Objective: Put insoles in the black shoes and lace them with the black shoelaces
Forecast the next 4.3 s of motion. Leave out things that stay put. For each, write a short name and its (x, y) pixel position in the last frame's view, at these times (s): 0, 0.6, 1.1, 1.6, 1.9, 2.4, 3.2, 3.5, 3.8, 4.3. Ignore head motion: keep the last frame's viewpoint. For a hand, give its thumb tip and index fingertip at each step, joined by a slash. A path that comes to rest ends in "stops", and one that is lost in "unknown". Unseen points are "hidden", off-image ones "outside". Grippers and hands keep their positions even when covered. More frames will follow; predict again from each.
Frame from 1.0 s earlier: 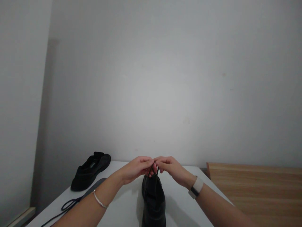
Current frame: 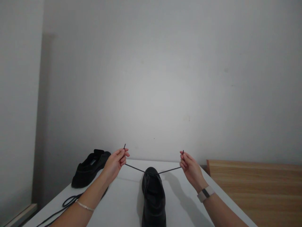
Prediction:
left hand: (127, 150)/(127, 150) (141, 174)/(142, 177) (143, 178)/(144, 181) (143, 178)/(145, 180) (144, 179)/(145, 181) (145, 178)/(148, 181) (152, 165)/(154, 168) (148, 144)/(148, 147) (151, 169)/(147, 174) (154, 177)/(148, 181)
right hand: (183, 154)/(182, 153) (165, 178)/(164, 180) (163, 179)/(161, 181) (163, 179)/(160, 181) (163, 179)/(160, 181) (163, 178)/(157, 176) (159, 167)/(156, 169) (167, 145)/(167, 148) (163, 169)/(165, 172) (162, 182)/(165, 184)

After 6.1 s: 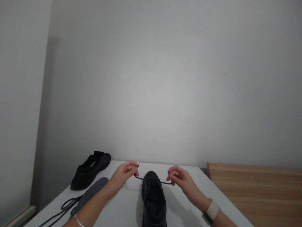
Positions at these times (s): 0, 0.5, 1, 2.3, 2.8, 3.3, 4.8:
black shoelace: (152, 182) (153, 182) (154, 183) hidden (153, 176) (156, 179) (152, 173)
left hand: (138, 169)/(139, 167) (143, 185)/(145, 186) (146, 185)/(148, 187) (150, 181)/(154, 185) (152, 168)/(153, 170) (159, 172)/(159, 178) (154, 181)/(158, 180)
right hand: (169, 175)/(168, 172) (165, 186)/(162, 187) (165, 186)/(162, 187) (161, 184)/(154, 183) (157, 166)/(158, 168) (154, 165)/(154, 165) (155, 173)/(152, 179)

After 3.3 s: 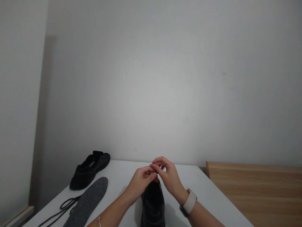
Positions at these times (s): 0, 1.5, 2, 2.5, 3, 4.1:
black shoelace: (155, 178) (152, 172) (153, 183) (154, 174) (156, 180) (156, 181)
left hand: (158, 171)/(158, 177) (153, 180)/(158, 179) (143, 181)/(142, 183) (157, 173)/(157, 174) (155, 182)/(155, 185) (155, 184)/(159, 187)
right hand: (154, 164)/(153, 164) (154, 173)/(152, 178) (164, 178)/(164, 181) (155, 176)/(158, 178) (161, 173)/(163, 177) (157, 177)/(154, 180)

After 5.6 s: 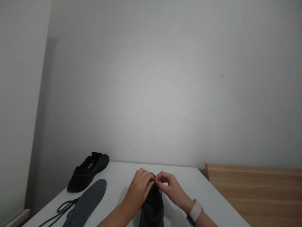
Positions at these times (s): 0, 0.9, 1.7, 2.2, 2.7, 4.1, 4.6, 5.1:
black leather shoe: (152, 204) (150, 202) (178, 179) (196, 178) (194, 178) stops
black leather shoe: (87, 172) (87, 172) (87, 172) (90, 171) (94, 164) (149, 206) stops
black shoelace: (153, 178) (149, 188) (178, 168) (196, 169) stops
gray felt insole: (85, 203) (85, 203) (85, 203) (85, 203) (85, 203) (85, 203) (82, 211) (120, 190)
left hand: (152, 182)/(154, 183) (140, 188)/(141, 187) (104, 179)/(106, 174) (80, 178)/(86, 170) (91, 170)/(93, 168) (82, 214)/(78, 205) (86, 203)/(83, 200) (124, 189)/(121, 189)
right hand: (156, 182)/(155, 183) (155, 202)/(153, 197) (184, 192)/(184, 191) (203, 183)/(201, 179) (201, 187)/(199, 178) unknown

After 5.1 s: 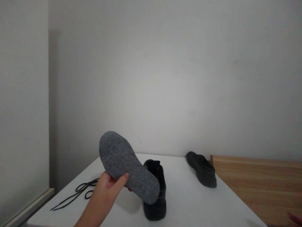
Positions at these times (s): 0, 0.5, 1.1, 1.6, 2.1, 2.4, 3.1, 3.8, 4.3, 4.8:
black leather shoe: (156, 191) (156, 191) (154, 190) (166, 193) (166, 195) (165, 194) (162, 191) (158, 188) (157, 197) (157, 197)
black shoelace: (80, 191) (80, 191) (80, 191) (80, 191) (80, 191) (80, 191) (80, 191) (80, 191) (80, 191) (87, 188)
gray felt insole: (128, 166) (156, 192) (173, 164) (166, 179) hidden hidden hidden (157, 186) (156, 187) hidden
left hand: (131, 174)/(129, 174) (161, 199)/(161, 193) (150, 172)/(155, 167) (155, 187)/(158, 172) (153, 188)/(159, 172) (154, 188)/(159, 172) (155, 163)/(157, 169) (157, 165)/(160, 168) (150, 164)/(153, 167) (75, 195)/(72, 198)

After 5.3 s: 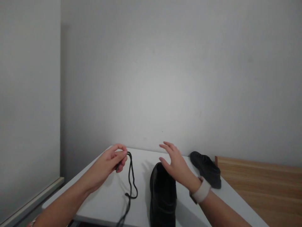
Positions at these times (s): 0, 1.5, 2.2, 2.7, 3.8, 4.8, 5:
black shoelace: (130, 186) (156, 151) (158, 168) (155, 166) (152, 168) (155, 167) (156, 167)
left hand: (127, 152)/(126, 155) (87, 144)/(86, 142) (128, 155)/(127, 150) (155, 168)/(152, 165) (154, 170)/(152, 169) (157, 171)/(154, 170) (157, 171)/(155, 170)
right hand: (161, 164)/(159, 151) (230, 160)/(231, 156) (190, 167)/(191, 164) (173, 174)/(172, 175) (171, 174)/(169, 175) (168, 171)/(166, 171) (170, 169)/(167, 169)

